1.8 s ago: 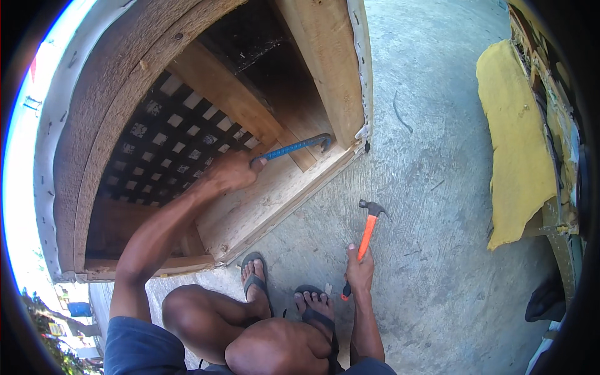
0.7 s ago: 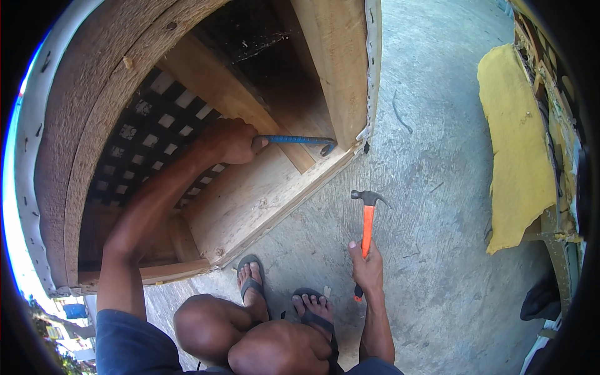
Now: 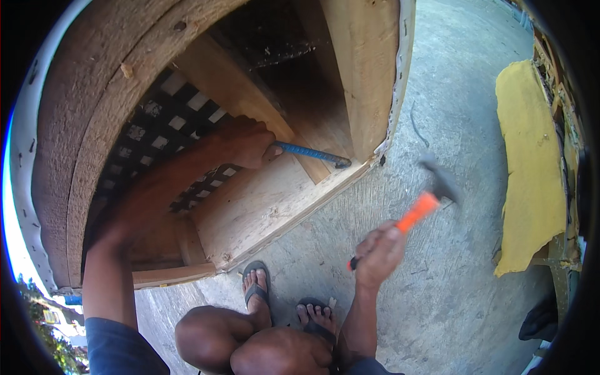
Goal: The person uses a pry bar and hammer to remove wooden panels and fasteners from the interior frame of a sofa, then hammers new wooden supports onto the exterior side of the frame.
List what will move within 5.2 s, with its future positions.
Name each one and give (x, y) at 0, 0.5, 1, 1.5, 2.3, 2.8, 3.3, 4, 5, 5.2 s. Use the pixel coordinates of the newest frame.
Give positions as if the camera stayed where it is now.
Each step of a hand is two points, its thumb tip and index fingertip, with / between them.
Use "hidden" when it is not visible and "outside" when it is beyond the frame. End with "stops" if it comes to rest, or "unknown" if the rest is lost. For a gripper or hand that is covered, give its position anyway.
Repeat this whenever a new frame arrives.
blue pry bar: (302, 151) (319, 146) (313, 146) (314, 144) (316, 144) (331, 147) (311, 153) (312, 148) (325, 140) (313, 145)
orange-handled claw hammer: (412, 217) (405, 225) (416, 216) (353, 206) (405, 242) (379, 260) (383, 249) (460, 233) (374, 221) (358, 211)
left hand: (278, 150)/(261, 148) (293, 143)/(281, 140) (285, 136)/(273, 132) (292, 137)/(277, 132) (288, 142)/(276, 135) (309, 135)/(298, 127) (288, 158)/(281, 153) (288, 144)/(281, 139) (296, 131)/(285, 123) (289, 132)/(280, 122)
right hand: (390, 227)/(374, 226) (395, 240)/(383, 232) (371, 222)/(357, 231) (353, 214)/(345, 227) (363, 219)/(352, 224) (389, 215)/(395, 205) (376, 262)/(383, 256) (429, 238)/(423, 231) (347, 228)/(339, 237) (351, 229)/(340, 241)

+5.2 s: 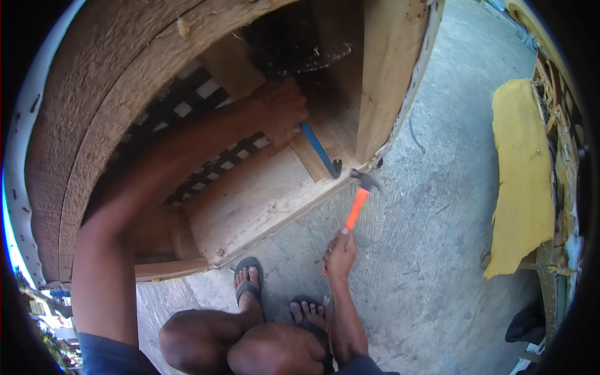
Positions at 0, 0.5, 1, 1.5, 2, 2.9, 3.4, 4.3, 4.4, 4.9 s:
blue pry bar: (315, 143) (326, 148) (309, 138) (328, 139) (327, 138) (325, 136) (325, 132) (336, 134) stops
orange-handled claw hammer: (355, 211) (386, 238) (369, 243) (360, 241) (361, 239) (362, 242) (354, 242) (347, 205) (341, 205) (336, 207)
left hand: (292, 129)/(284, 118) (317, 135)/(297, 117) (297, 123)/(281, 106) (334, 116)/(321, 104) (337, 114)/(325, 102) (331, 111)/(320, 102) (335, 108)/(324, 99) (351, 109)/(341, 100) (347, 110)/(337, 102) (352, 112)/(342, 105)
right hand: (346, 228)/(335, 239) (374, 254)/(371, 260) (360, 261)/(357, 266) (352, 260)/(354, 262) (352, 259)/(355, 261) (353, 263)/(357, 263) (347, 262)/(352, 262) (373, 215)/(377, 211) (366, 219)/(370, 215) (357, 208)/(364, 205)

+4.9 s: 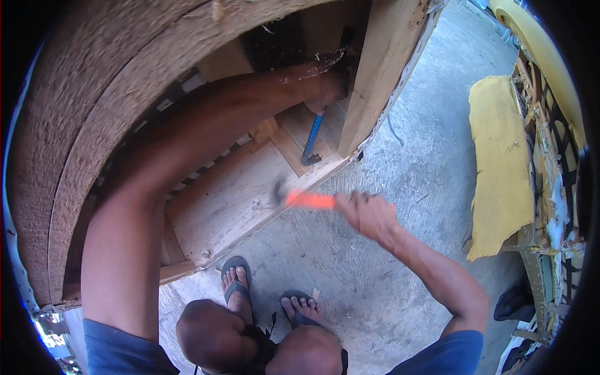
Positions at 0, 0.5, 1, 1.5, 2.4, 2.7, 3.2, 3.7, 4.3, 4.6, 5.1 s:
blue pry bar: (314, 131) (308, 130) (313, 132) (305, 146) (321, 242) (318, 240) (310, 231) (293, 164) (287, 149) (296, 141) (301, 138)
orange-handled claw hammer: (319, 201) (295, 231) (307, 206) (301, 250) (425, 240) (384, 232) (376, 252) (356, 256) (351, 257) (353, 253) (342, 193)
left hand: (329, 107)/(320, 100) (318, 104)/(308, 99) (316, 109)/(307, 107) (306, 117)/(296, 117) (301, 253)/(292, 252) (300, 254)/(292, 255) (292, 245)/(286, 241) (274, 180)/(270, 189) (260, 153)/(249, 154) (272, 135)/(257, 134) (276, 135)/(266, 128)
right hand: (339, 201)/(345, 197) (328, 216)/(336, 210) (334, 209)/(339, 206) (310, 266)/(321, 263) (396, 258)/(392, 255) (370, 254)/(373, 258) (368, 269)/(363, 277) (350, 274)/(353, 280) (346, 274)/(348, 280) (348, 272)/(350, 278) (335, 210)/(331, 218)

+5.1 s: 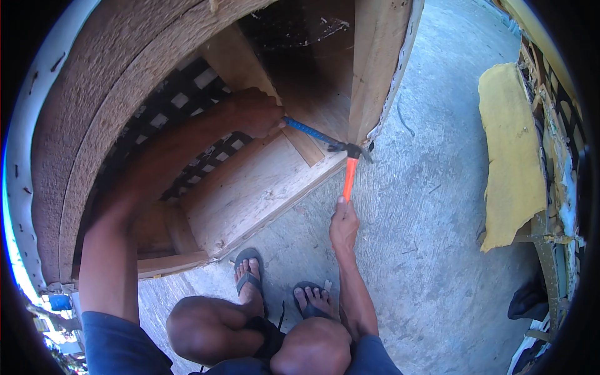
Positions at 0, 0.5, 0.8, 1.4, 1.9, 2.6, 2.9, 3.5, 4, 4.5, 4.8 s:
blue pry bar: (305, 128) (291, 130) (289, 130) (295, 129) (306, 130) (296, 131) (297, 137) (298, 149) (303, 158) (307, 167) hidden
orange-handled claw hammer: (349, 182) (407, 200) (392, 185) (343, 183) (366, 194) (343, 248) stops
left hand: (281, 127)/(271, 121) (261, 135)/(259, 125) (261, 131)/(256, 126) (269, 123)/(262, 122) (277, 127)/(275, 127) (282, 125)/(278, 119) (417, 12)/outside outside outside (265, 11)/outside (216, 30)/(185, 17)
right hand: (342, 199)/(339, 208) (382, 210)/(359, 217) (377, 201)/(359, 212) (352, 197)/(336, 217) (371, 207)/(350, 215) (324, 183)/(333, 169) (244, 101)/(249, 87) (226, 154)/(228, 147) (227, 143)/(233, 130) (240, 187)/(242, 170) (230, 224)/(228, 199)

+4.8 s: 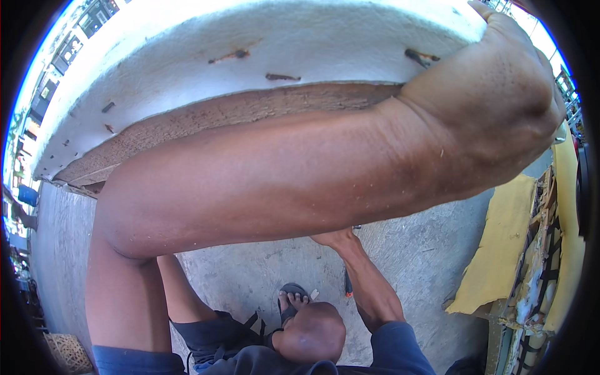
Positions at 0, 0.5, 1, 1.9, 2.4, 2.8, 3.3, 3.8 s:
blue pry bar: hidden hidden hidden (378, 250) outside outside outside (384, 328)
left hand: (450, 113)/(428, 71) (487, 180)/(472, 118) (557, 162)/(551, 124) (554, 226)/(543, 210) (569, 258)/(566, 238) (468, 334)/(460, 306) (351, 219)/(366, 204) (321, 236)/(328, 233)
right hand: (291, 210)/(297, 188) (313, 227)/(317, 214) (284, 184)/(287, 171) (314, 247)/(317, 256) outside outside outside (402, 324)/(391, 337)

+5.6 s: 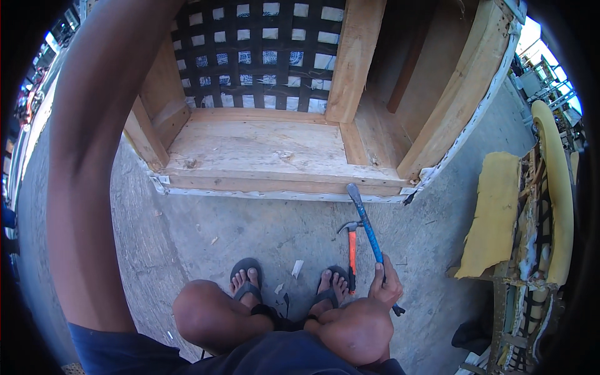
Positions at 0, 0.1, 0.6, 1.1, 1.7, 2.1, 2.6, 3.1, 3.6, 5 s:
blue pry bar: (373, 244) (369, 245) (372, 244) (390, 236) (401, 210) (443, 194) (332, 266) (228, 279) (178, 228) (283, 255)
white upholstered wooden sofa frame: hidden hidden hidden (300, 84) (274, 53) (254, 117) (203, 120) (195, 127) stops
right hand: (380, 266)/(386, 257) (372, 266)/(379, 257) (377, 267)/(381, 258) (398, 262)/(403, 255) (406, 232)/(413, 220) (445, 216)/(457, 196) (372, 287)/(345, 275) (251, 308)/(231, 285) (157, 239)/(163, 229) (313, 277)/(290, 258)

